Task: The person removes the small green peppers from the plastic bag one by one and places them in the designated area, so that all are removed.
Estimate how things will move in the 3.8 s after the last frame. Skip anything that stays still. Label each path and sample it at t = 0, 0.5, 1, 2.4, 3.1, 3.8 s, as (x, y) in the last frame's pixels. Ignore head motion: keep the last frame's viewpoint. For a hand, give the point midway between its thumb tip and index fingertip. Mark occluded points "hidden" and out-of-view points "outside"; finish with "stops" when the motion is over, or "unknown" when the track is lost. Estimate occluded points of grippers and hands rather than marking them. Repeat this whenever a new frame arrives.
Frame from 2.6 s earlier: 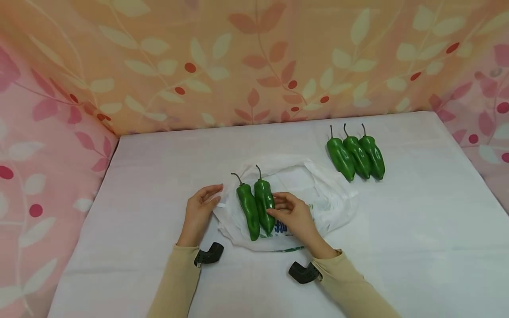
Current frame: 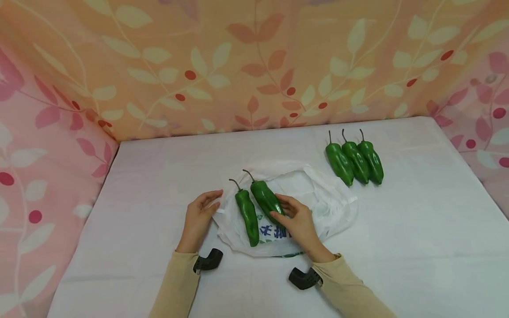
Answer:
green pepper: (267, 202) (267, 203) (268, 203) (268, 202) (278, 194) (287, 190)
right hand: (271, 206) (272, 205) (272, 205) (272, 205) (282, 197) (291, 192)

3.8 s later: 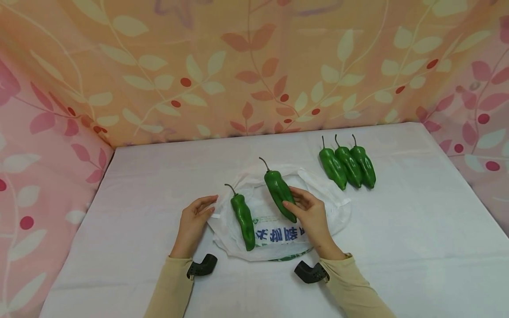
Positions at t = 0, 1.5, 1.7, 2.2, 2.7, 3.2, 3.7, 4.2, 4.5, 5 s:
green pepper: (281, 194) (301, 184) (303, 183) (311, 181) (330, 179) (337, 175) (348, 166) (361, 162) (368, 161) (379, 158)
right hand: (285, 196) (306, 186) (308, 185) (317, 183) (336, 182) (344, 176) (354, 168) (368, 164) (374, 162) (384, 159)

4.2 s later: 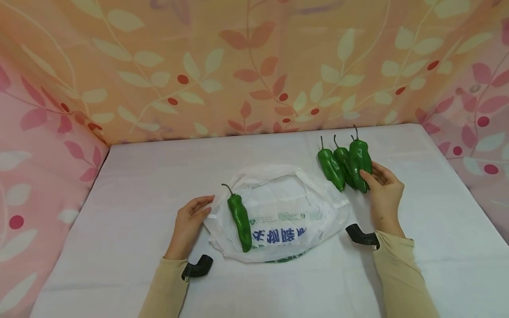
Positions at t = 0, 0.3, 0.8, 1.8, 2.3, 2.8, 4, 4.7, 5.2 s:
green pepper: (360, 163) (367, 162) (378, 160) (378, 166) (375, 166) stops
right hand: (366, 166) (373, 163) (383, 161) (383, 164) (379, 164) (382, 165) (364, 167) (316, 178) (286, 200)

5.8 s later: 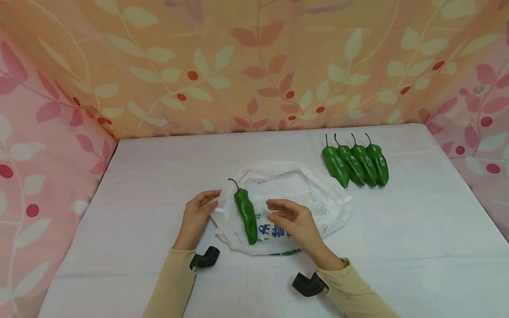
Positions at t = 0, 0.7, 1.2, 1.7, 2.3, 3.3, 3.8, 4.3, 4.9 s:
green pepper: (247, 214) (247, 214) (246, 213) (253, 207) (261, 202) (263, 199) (267, 196) (271, 192) (275, 189)
right hand: (267, 212) (250, 221) (248, 221) (257, 215) (268, 206) (270, 205) (274, 202) (280, 198) (284, 195)

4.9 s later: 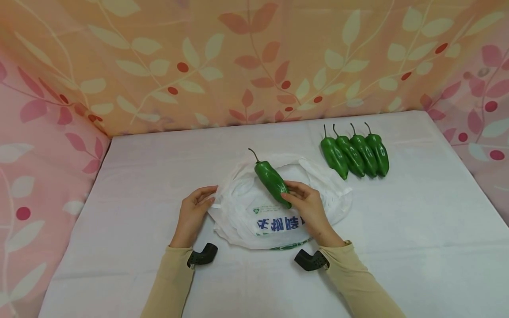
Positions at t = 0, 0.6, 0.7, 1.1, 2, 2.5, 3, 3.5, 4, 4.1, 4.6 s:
green pepper: (273, 183) (275, 181) (276, 181) (279, 179) (297, 169) (308, 165) (322, 160) (337, 158) (348, 155) (350, 154) (360, 149)
right hand: (281, 189) (284, 187) (284, 187) (288, 185) (307, 176) (317, 172) (332, 168) (346, 166) (358, 162) (360, 161) (369, 156)

